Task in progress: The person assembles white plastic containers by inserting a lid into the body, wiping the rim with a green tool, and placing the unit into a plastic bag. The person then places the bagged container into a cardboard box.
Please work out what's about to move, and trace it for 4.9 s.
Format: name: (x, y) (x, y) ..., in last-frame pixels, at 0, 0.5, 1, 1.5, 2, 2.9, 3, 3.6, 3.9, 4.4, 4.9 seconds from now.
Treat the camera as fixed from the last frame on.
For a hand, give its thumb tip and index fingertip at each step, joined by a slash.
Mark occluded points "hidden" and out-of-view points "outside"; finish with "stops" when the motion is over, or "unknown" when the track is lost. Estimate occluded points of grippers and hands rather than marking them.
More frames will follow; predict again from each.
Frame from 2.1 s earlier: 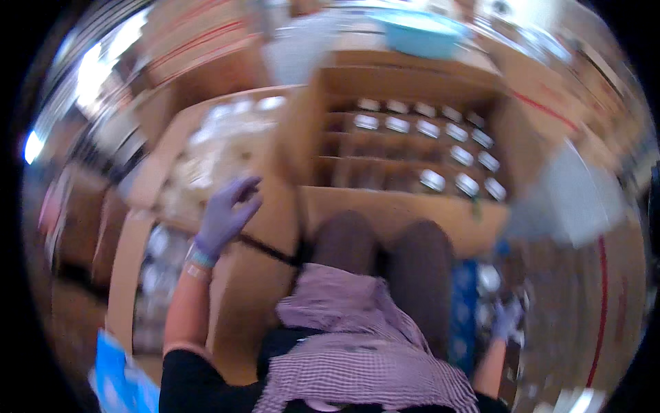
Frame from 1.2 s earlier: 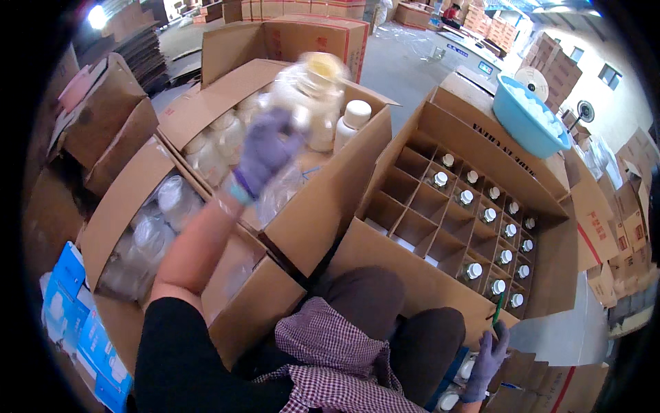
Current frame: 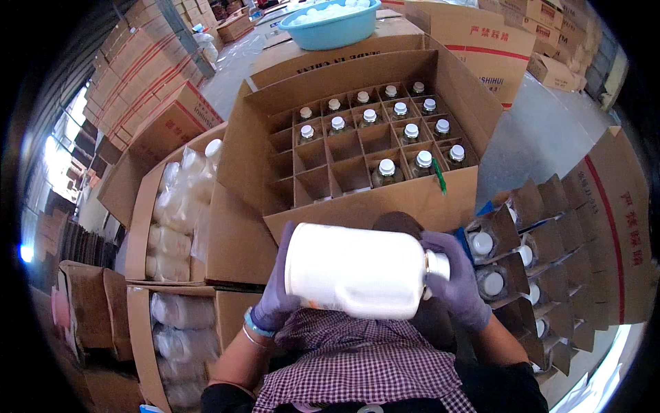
white thermos body with handle: (359, 271) (422, 196) (476, 191) (515, 187) (399, 269) (349, 302) (345, 303) (307, 356) (301, 358) (301, 331) (303, 290)
white ring base with black center: (290, 260) (357, 174) (317, 180) (310, 187) stops
silver glass liner with white stopper: (386, 171) (386, 171) (386, 171) (389, 166) (309, 324) hidden hidden (332, 354) (333, 358) (314, 315) (324, 284)
left hand: (318, 294)/(300, 227) (345, 177)/(366, 180) (322, 198)/(301, 165) (390, 170)/(377, 151) (335, 305)/(308, 227) (266, 268)/(301, 251) (272, 271)/(305, 253) (274, 293)/(302, 278) (274, 295)/(301, 279) (271, 291)/(298, 276) (264, 268)/(275, 245)
right hand: (421, 278)/(425, 243) (464, 273)/(481, 260) (518, 242)/(533, 222) (515, 242)/(529, 227) (465, 226)/(463, 200) (370, 324)/(405, 239) (355, 330)/(389, 237) (317, 400)/(294, 354) (309, 398)/(279, 352) (307, 369)/(297, 287) (358, 344)/(347, 310)

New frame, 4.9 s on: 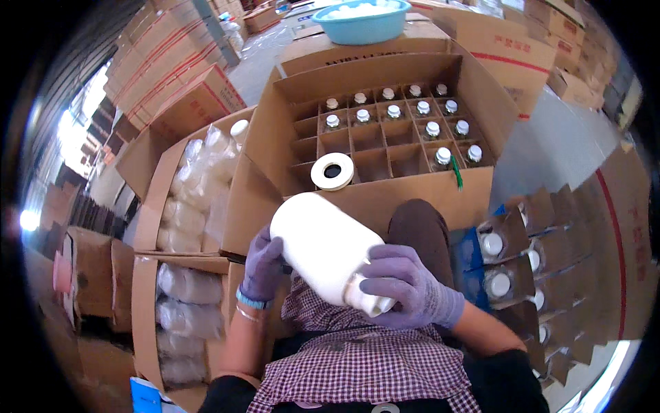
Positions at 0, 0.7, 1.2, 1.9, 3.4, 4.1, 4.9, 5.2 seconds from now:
white thermos body with handle: (328, 250) (352, 224) (364, 240) (364, 240) (354, 252) (346, 298) (356, 283) (342, 279)
white ring base with black center: (332, 171) (338, 170) (341, 163) (345, 159) (352, 225) (345, 257) (387, 242) (384, 235)
silver glass liner with white stopper: (343, 255) (357, 220) (360, 221) hidden hidden hidden hidden hidden
left hand: (282, 240)/(294, 221) (352, 191)/(346, 164) (365, 192)/(345, 151) (370, 200)/(345, 155) (334, 225)/(342, 216) (380, 263)/(400, 238) (392, 301)/(359, 258) (374, 306)/(343, 258)
right hand: (370, 321)/(365, 280) (386, 237)/(375, 214) (344, 178)/(341, 151) (344, 170)/(347, 141) (382, 239)/(365, 232) (363, 327)/(320, 288) (376, 249)/(369, 227) (372, 244)/(384, 210)

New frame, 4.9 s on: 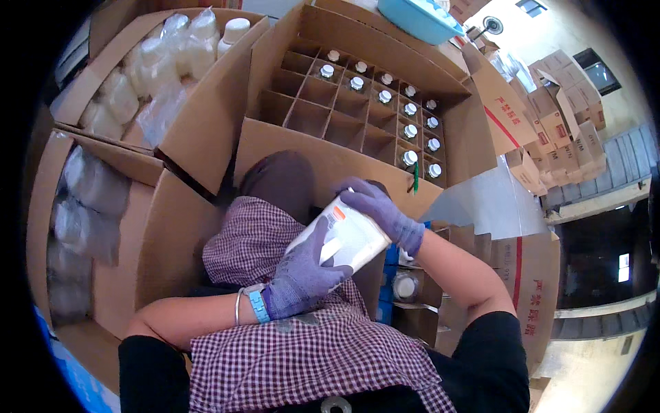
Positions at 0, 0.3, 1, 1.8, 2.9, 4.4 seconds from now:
white thermos body with handle: (340, 243) (331, 233) (300, 281) (338, 235) (357, 204) (362, 231)
white ring base with black center: (363, 212) (363, 204) (342, 272) (360, 199) (341, 189) (332, 192)
left hand: (339, 270)/(317, 215) (329, 270)/(305, 209) (293, 257)/(321, 233) (321, 216)/(325, 205) (300, 170)/(322, 186) (301, 175)/(314, 187)
right hand: (345, 213)/(336, 189) (346, 207)/(354, 180) (359, 311)/(309, 245) (377, 216)/(364, 188) (341, 221)/(343, 194) (351, 203)/(345, 196)

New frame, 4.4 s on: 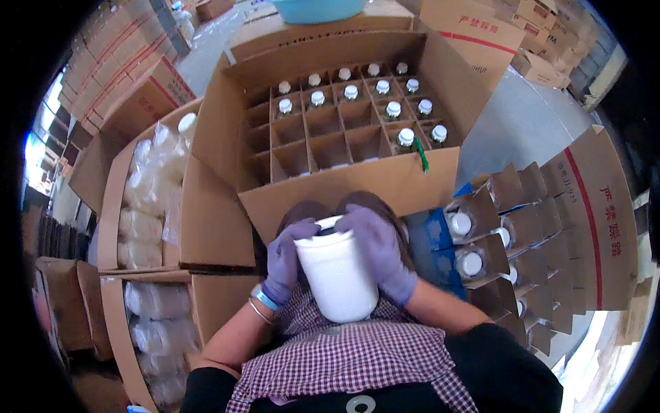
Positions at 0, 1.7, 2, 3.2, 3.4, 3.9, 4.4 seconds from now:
white thermos body with handle: (338, 277) (367, 265) (365, 262) (348, 278) (352, 307) (338, 308) (372, 272)
white ring base with black center: (328, 229) (390, 256) (392, 257) (348, 241) (355, 283) (345, 276) (384, 238)
green pronged tool: (422, 154) (422, 254) (402, 226) (419, 160) stops
left hand: (289, 233)/(314, 231) (414, 306)/(405, 289) (407, 304)/(402, 290) (321, 218)/(337, 207) (347, 260)/(356, 244) (324, 307)/(332, 267) (361, 298)/(341, 257)
right hand: (351, 231)/(344, 225) (410, 244)/(411, 243) (401, 243)/(399, 239) (362, 275)/(319, 236) (373, 348)/(324, 333) (358, 328)/(317, 306) (360, 257)/(346, 243)

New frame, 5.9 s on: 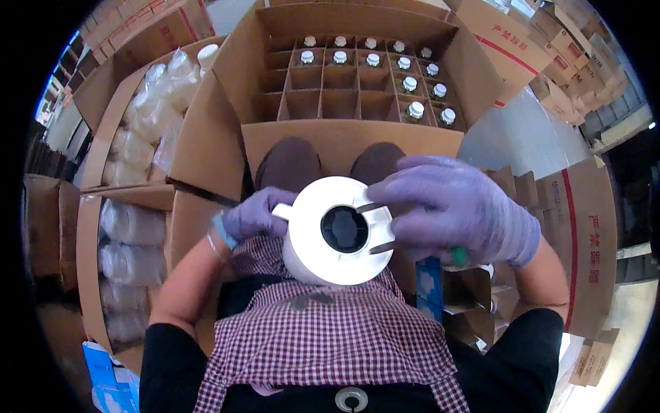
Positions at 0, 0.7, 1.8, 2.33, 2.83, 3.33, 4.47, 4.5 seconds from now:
white thermos body with handle: (328, 243) (344, 242) (350, 187) (357, 186) (427, 173) (407, 162) (381, 229) (380, 225)
white ring base with black center: (343, 229) (374, 223) (365, 152) (393, 150) (494, 151) (472, 162) (455, 210) (452, 203)
green pronged tool: (433, 246) (394, 238) hidden (433, 126) stops
white cup lid: hidden hidden (151, 125) (151, 125) hidden hidden (283, 253) (287, 251)
left hand: (293, 237)/(313, 209) (318, 258)/(319, 216) (207, 155)/(202, 154) (178, 127)/(179, 112) (203, 142)/(197, 138) (204, 138)/(203, 126) (304, 256)/(288, 225) (305, 265)/(288, 225)
right hand: (409, 237)/(406, 218) (383, 237)/(389, 221) (373, 136)/(359, 106) (380, 178)/(360, 121) (481, 160)/(471, 127) (457, 154)/(460, 129) (449, 228)/(419, 168) (451, 212)/(414, 167)

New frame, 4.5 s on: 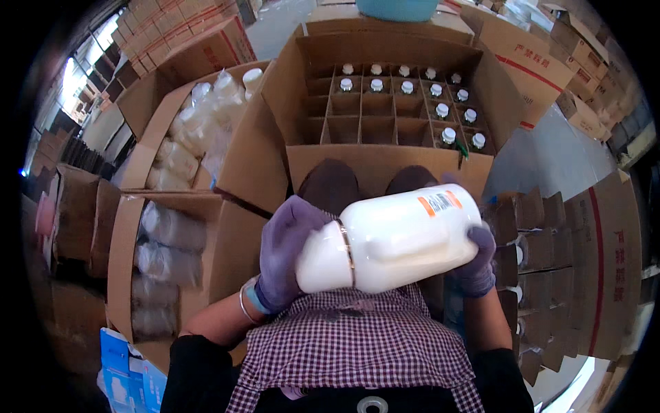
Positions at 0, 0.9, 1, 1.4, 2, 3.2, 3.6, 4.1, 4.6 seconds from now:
white thermos body with handle: (407, 237) (391, 185) (382, 171) (347, 198) (349, 173) (363, 207) (432, 175) (502, 313) (505, 314)
white ring base with black center: (472, 217) (403, 186) (396, 183) (372, 174) (358, 146) hidden hidden hidden hidden
white cup lid: (324, 259) (337, 212) (329, 216) hidden hidden (362, 269) (431, 234) (511, 360) (526, 340)
clear plastic bag: (219, 153) (219, 153) (219, 153) (219, 153) (210, 82) (368, 187) (407, 152) (504, 321) (511, 317)
left hand: (339, 271)/(326, 235) (345, 217)/(320, 164) (333, 189)/(317, 157) (233, 120)/(229, 116) (236, 100)/(237, 80) (303, 228)/(299, 196) (394, 186)/(399, 166) (448, 311)/(463, 299) (319, 181)/(330, 180)
right hand: (473, 226)/(440, 187) (454, 153)/(419, 146) (446, 138)/(413, 130) (387, 202)/(356, 164) (359, 126)/(345, 110) (391, 268)/(399, 248) (400, 267)/(434, 229) (512, 356)/(522, 349) (519, 335)/(534, 337)

